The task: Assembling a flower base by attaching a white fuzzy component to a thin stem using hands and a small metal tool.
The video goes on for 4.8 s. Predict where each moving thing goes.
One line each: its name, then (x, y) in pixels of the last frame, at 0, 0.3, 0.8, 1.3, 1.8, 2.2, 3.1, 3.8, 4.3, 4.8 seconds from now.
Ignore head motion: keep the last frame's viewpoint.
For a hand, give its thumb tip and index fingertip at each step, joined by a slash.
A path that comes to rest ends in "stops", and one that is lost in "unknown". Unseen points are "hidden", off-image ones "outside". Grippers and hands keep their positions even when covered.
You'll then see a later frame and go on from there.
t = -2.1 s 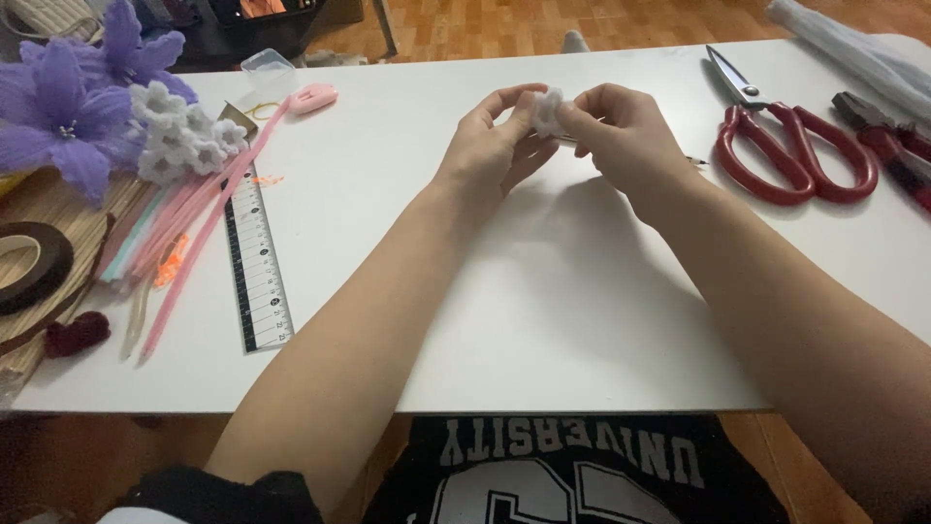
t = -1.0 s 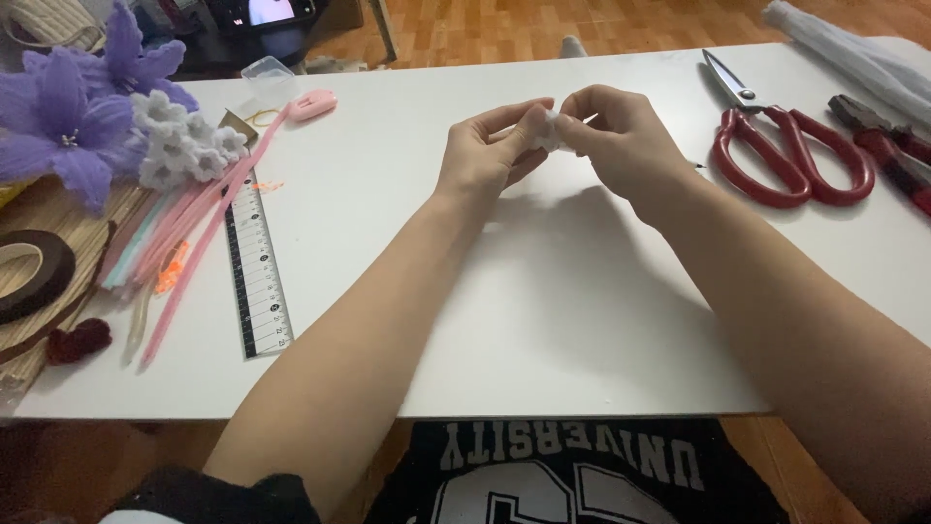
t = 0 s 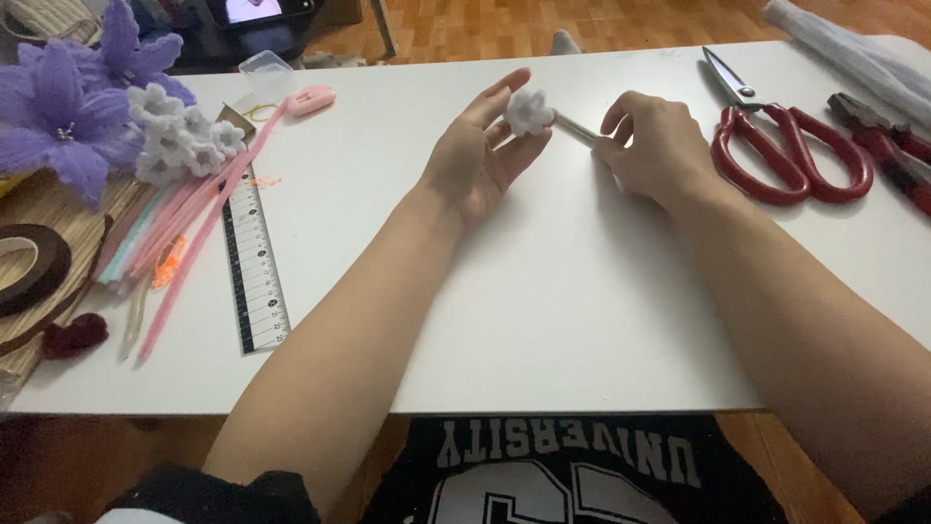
white fuzzy pipe-cleaner flower with stem: (528, 112) (493, 143) (514, 176) (522, 154) (502, 135) (495, 159) (523, 161) (537, 158) (531, 160) (521, 157)
thin pointed metal rod: (617, 147) (639, 133) (653, 136) (645, 158) (631, 135) (640, 129) (667, 112) stops
left hand: (511, 92)/(527, 76) (494, 90)/(525, 84) (503, 68)/(575, 141) (483, 71)/(564, 116) (490, 123)/(520, 99) (511, 137)/(531, 123) (555, 119)/(570, 137) (566, 119)/(586, 137) (558, 127)/(593, 141) (546, 126)/(578, 143)
right hand: (608, 147)/(608, 138) (627, 113)/(617, 112) (541, 130)/(534, 152) (553, 99)/(566, 96) (634, 140)/(636, 128) (576, 70)/(582, 89) (526, 80)/(506, 129) (523, 87)/(497, 122) (535, 88)/(512, 125) (526, 96)/(512, 136)

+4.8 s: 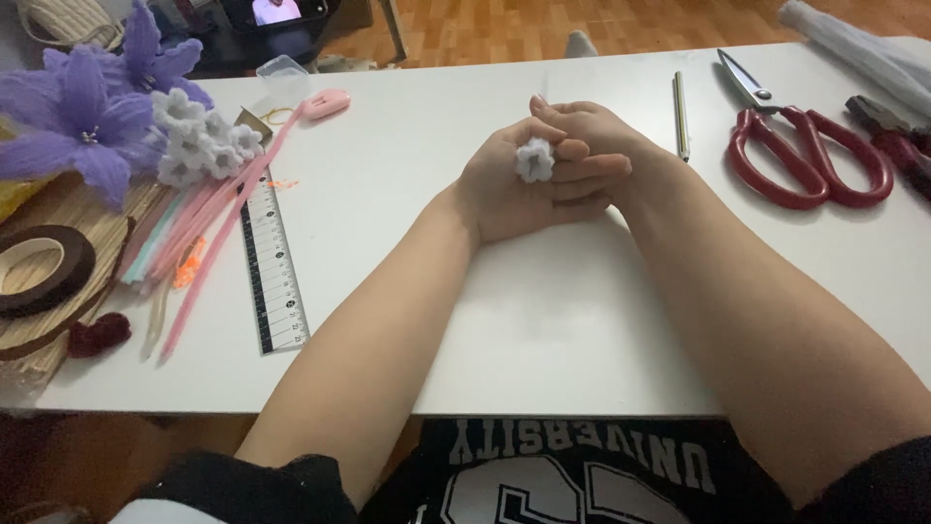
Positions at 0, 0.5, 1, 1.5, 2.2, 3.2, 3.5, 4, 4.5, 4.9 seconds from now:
white fuzzy pipe-cleaner flower with stem: (534, 160) (538, 163) (539, 167) (541, 164) (532, 180) (535, 157) (537, 164) (537, 165) (534, 160) (537, 170)
left hand: (560, 129)/(592, 146) (563, 133)/(612, 152) (563, 135)/(603, 155) (563, 136)/(596, 156) (557, 135)/(591, 151) (552, 128)/(581, 151) (558, 123)/(597, 146) (558, 131)/(594, 150) (552, 131)/(584, 152) (555, 131)/(603, 148)
right hand: (540, 100)/(525, 139) (525, 95)/(548, 146) (532, 105)/(523, 141) (532, 105)/(525, 142) (525, 108)/(521, 145) (532, 120)/(530, 141) (535, 109)/(525, 139) (528, 115)/(517, 142) (531, 111)/(523, 139) (533, 108)/(516, 140)

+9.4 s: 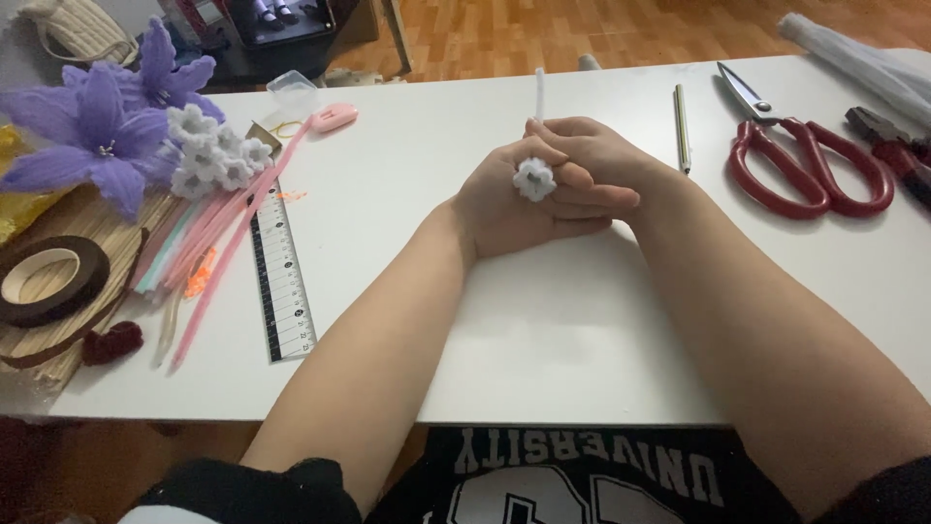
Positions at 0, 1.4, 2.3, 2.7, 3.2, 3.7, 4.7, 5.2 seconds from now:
white fuzzy pipe-cleaner flower with stem: (534, 179) (540, 180) (539, 181) (536, 174) (539, 179) (539, 171) (535, 172) (499, 177)
left hand: (562, 154)/(600, 173) (567, 148)/(604, 175) (570, 149)/(613, 171) (563, 146)/(605, 170) (565, 144)/(609, 168) (559, 144)/(596, 173) (514, 87)/(575, 156) (493, 101)/(520, 147)
right hand: (534, 128)/(524, 157) (536, 123)/(529, 154) (541, 134)/(524, 157) (542, 126)/(523, 150) (537, 130)/(521, 154) (537, 141)/(531, 159) (533, 111)/(522, 144) (522, 156)/(497, 137)

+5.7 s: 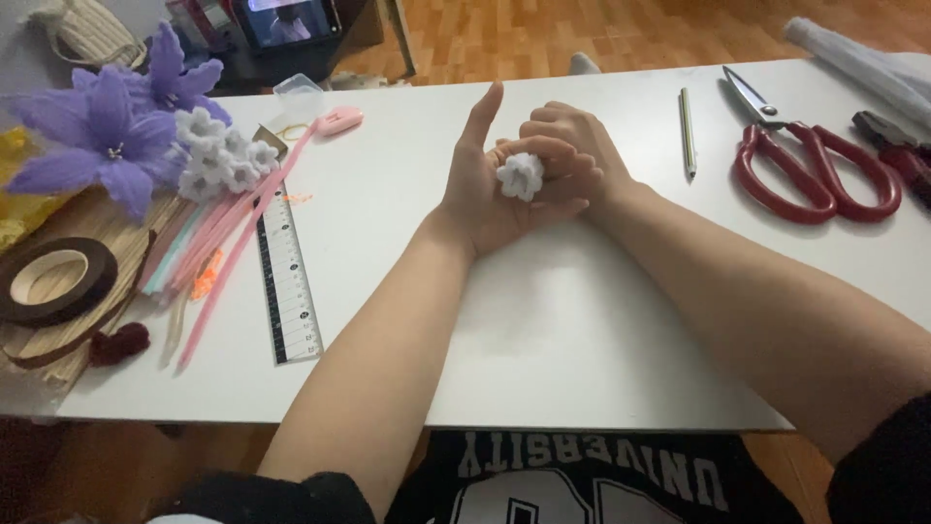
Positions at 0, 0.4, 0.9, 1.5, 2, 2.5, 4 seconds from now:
left hand: (497, 84)/(569, 155) (497, 85)/(576, 121) (488, 82)/(540, 144) (486, 88)/(552, 139) (508, 88)/(569, 161) (500, 89)/(568, 138) (497, 106)/(547, 147)
right hand: (519, 151)/(538, 166) (517, 134)/(543, 156) (519, 133)/(553, 159) (577, 131)/(566, 85) (535, 128)/(546, 153) (524, 130)/(543, 153) (525, 135)/(530, 153)

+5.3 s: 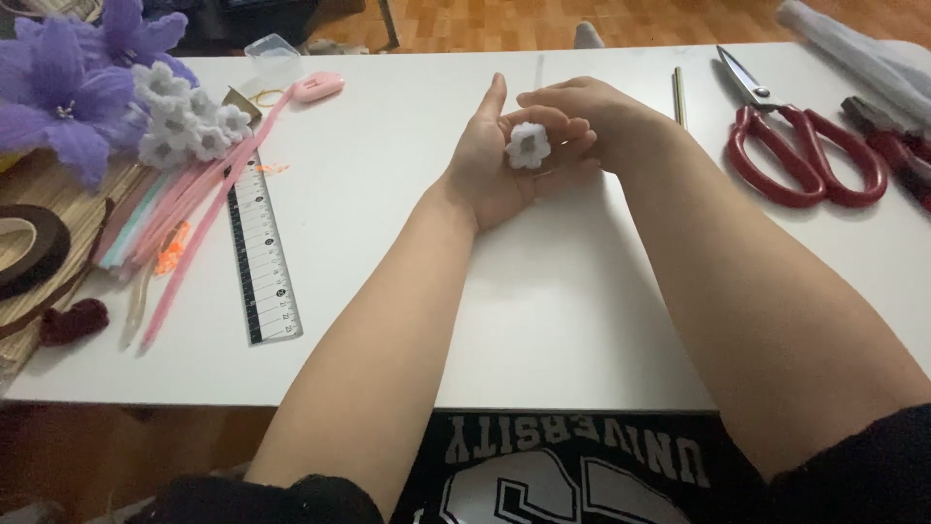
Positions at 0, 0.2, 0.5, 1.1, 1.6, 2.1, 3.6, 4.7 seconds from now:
left hand: (499, 74)/(561, 129) (513, 70)/(576, 143) (507, 70)/(575, 141) (491, 77)/(578, 99) (495, 71)/(583, 120) (488, 74)/(561, 115) (479, 73)/(558, 106) (486, 73)/(565, 107)
right hand: (521, 103)/(530, 126) (515, 95)/(524, 114) (510, 97)/(513, 126) (523, 84)/(561, 114) (527, 90)/(528, 123) (528, 79)/(528, 117) (518, 88)/(521, 121) (519, 92)/(524, 121)

